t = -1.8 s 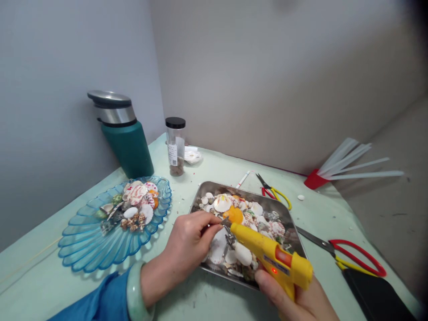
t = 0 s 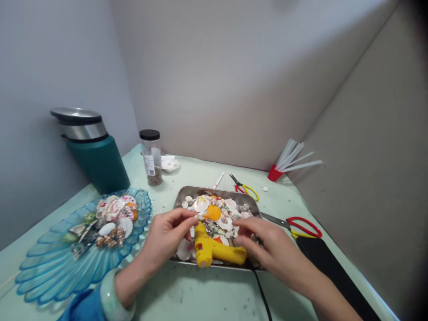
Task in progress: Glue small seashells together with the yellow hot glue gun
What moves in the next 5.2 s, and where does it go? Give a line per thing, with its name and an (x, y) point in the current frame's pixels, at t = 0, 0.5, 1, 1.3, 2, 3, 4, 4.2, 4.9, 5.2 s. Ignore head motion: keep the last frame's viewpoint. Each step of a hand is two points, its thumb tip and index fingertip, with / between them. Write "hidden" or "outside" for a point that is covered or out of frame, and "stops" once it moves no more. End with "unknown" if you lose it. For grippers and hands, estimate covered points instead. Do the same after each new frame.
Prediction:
small metal hair clip: (199, 216) (208, 212) (207, 215) (207, 218) (207, 223) (208, 221) (208, 222) (208, 222) (205, 214) (207, 215)
white spiral shell with dark spots: hidden (225, 215) (227, 206) (224, 207) (209, 218) (217, 211) (211, 218) (211, 218) (209, 212) (211, 212)
left hand: (199, 218)/(198, 220) (208, 215)/(206, 218) (205, 218)/(205, 223) (205, 220)/(205, 225) (206, 223)/(207, 230) (208, 223)/(207, 227) (207, 225)/(208, 229) (208, 225)/(209, 229) (207, 211)/(205, 222) (207, 216)/(203, 220)
right hand: (237, 238)/(231, 228) (227, 219)/(222, 218) (231, 204)/(224, 205) (225, 207)/(223, 208) (219, 221)/(210, 218) (224, 218)/(219, 215) (219, 221)/(214, 219) (217, 220)/(213, 219) (241, 198)/(236, 200) (236, 205)/(230, 206)

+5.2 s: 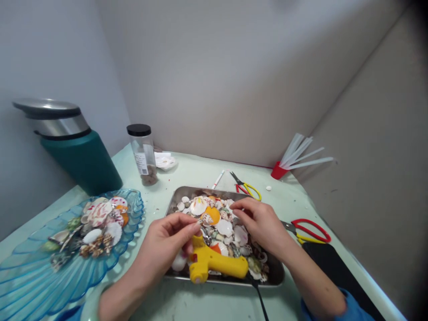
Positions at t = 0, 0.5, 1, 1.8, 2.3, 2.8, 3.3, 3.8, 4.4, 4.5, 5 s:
small metal hair clip: (202, 222) (201, 223) (200, 223) (194, 216) stops
white spiral shell with dark spots: (207, 218) (206, 221) (206, 219) (200, 213) stops
small cream patterned shell: hidden (223, 211) (227, 208) (213, 208) (216, 210) (241, 209) hidden hidden hidden hidden hidden
brown striped spiral shell: hidden hidden hidden hidden hidden hidden hidden hidden (244, 230) (245, 226) (238, 211)
left hand: (202, 223)/(198, 227) (201, 224)/(199, 228) (201, 226)/(198, 229) (193, 218)/(193, 222) (194, 219)/(193, 223) stops
right hand: (236, 209)/(229, 209) (227, 214)/(222, 213) (230, 206)/(222, 206) (215, 207)/(212, 206) (223, 208)/(220, 208) (246, 207)/(240, 210) (240, 210)/(235, 210) (253, 218)/(250, 221) (247, 227)/(246, 227) (250, 222)/(246, 225) (238, 209)/(230, 209)

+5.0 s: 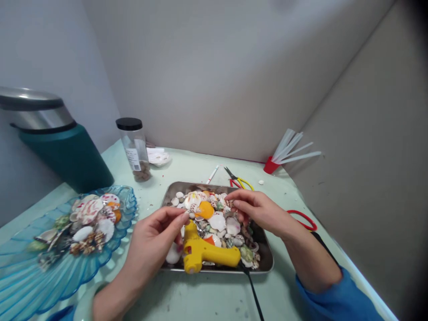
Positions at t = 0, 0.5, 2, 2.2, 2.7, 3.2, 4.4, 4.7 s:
small metal hair clip: (189, 213) (191, 214) (194, 222) (194, 222) (189, 223) (189, 221) (194, 223) (195, 223)
white spiral shell with dark spots: (194, 209) (197, 209) (197, 217) (197, 217) (194, 217) (198, 219) (204, 226) (206, 225)
brown striped spiral shell: (232, 205) (216, 212) (199, 221) (199, 221) (194, 221) (191, 221) (196, 222) (198, 223)
left hand: (191, 215)/(188, 217) (191, 216)/(190, 220) (197, 222)/(201, 225) (197, 222)/(200, 226) (197, 224)/(192, 224) (194, 222)/(192, 222) (196, 224)/(197, 225) (196, 226)/(197, 221)
right hand: (232, 203)/(224, 203) (218, 214)/(213, 208) (209, 228)/(201, 221) (208, 228)/(201, 218) (205, 230)/(199, 220) (207, 233)/(200, 221) (210, 224)/(203, 228) (209, 221)/(206, 226)

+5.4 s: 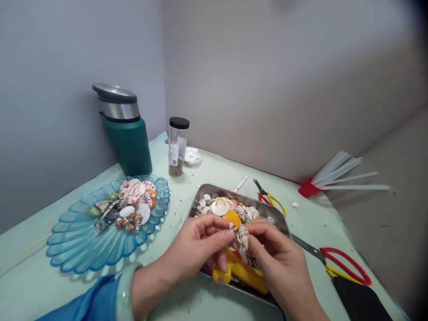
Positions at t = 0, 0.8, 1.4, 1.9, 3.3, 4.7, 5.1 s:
white spiral shell with dark spots: (243, 236) (240, 238) (248, 230) (245, 226) (240, 230) (241, 233) (240, 239)
left hand: (236, 230)/(234, 234) (235, 230)/(233, 235) (239, 235)/(230, 234) (234, 239)/(230, 219) (235, 237)/(233, 228) (229, 225)/(236, 228) (238, 238)/(233, 221)
right hand: (245, 234)/(242, 239) (243, 235)/(239, 238) (244, 230)/(243, 238) (243, 230)/(248, 246) (243, 238)/(240, 229) (249, 235)/(248, 241) (245, 230)/(247, 243)

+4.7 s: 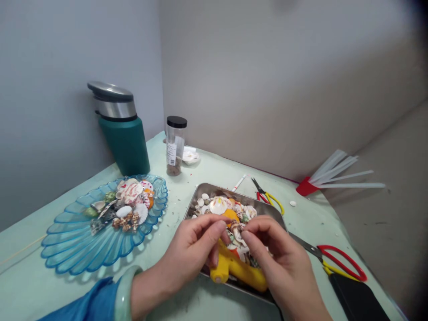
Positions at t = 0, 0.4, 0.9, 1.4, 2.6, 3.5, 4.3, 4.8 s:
small metal hair clip: (231, 226) (222, 227) (222, 227) (225, 230) (227, 235) (228, 232) stops
white spiral shell with dark spots: (237, 232) (237, 238) (237, 239) (233, 241) (232, 238) (231, 227) (235, 233) (234, 237)
brown striped spiral shell: (235, 226) (237, 227) (235, 227) (234, 229) (234, 230) (230, 234) stops
left hand: (225, 224)/(233, 227) (234, 237)/(230, 220) (234, 237)/(233, 223) (236, 247)/(235, 225) (241, 249)/(236, 231) (236, 242)/(234, 224) stops
right hand: (245, 233)/(245, 239) (241, 229)/(244, 242) (239, 230)/(238, 238) (238, 234)/(238, 240) (249, 246)/(238, 241) (244, 230)/(243, 235) (247, 236)/(246, 245) (242, 235)/(242, 244)

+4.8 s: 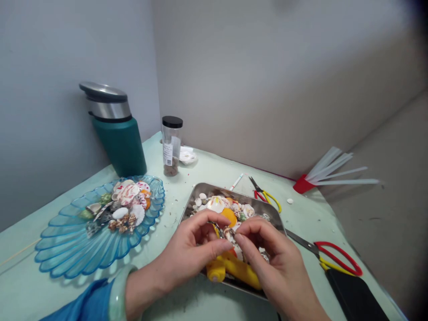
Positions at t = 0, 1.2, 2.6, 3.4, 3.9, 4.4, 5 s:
small metal hair clip: (227, 233) (228, 239) (230, 236) (233, 239) (235, 249) (235, 249) (234, 240)
white spiral shell with dark spots: (231, 236) (229, 243) (234, 239) (238, 245) (240, 256) (240, 258) (239, 249)
brown striped spiral shell: (228, 232) (227, 239) (227, 235) (228, 243) (230, 255) (228, 255) (227, 241)
left hand: (233, 244)/(230, 226) (230, 245)/(236, 239) (228, 243)/(230, 230) (233, 253)/(231, 241) (236, 271)/(231, 254) (235, 275)/(229, 253) (233, 253)/(234, 243)
right hand: (238, 234)/(238, 242) (238, 238)/(238, 250) (238, 242)/(237, 232) (238, 251)/(237, 246) (236, 267)/(241, 257) (235, 271)/(238, 256) (234, 257)/(237, 242)

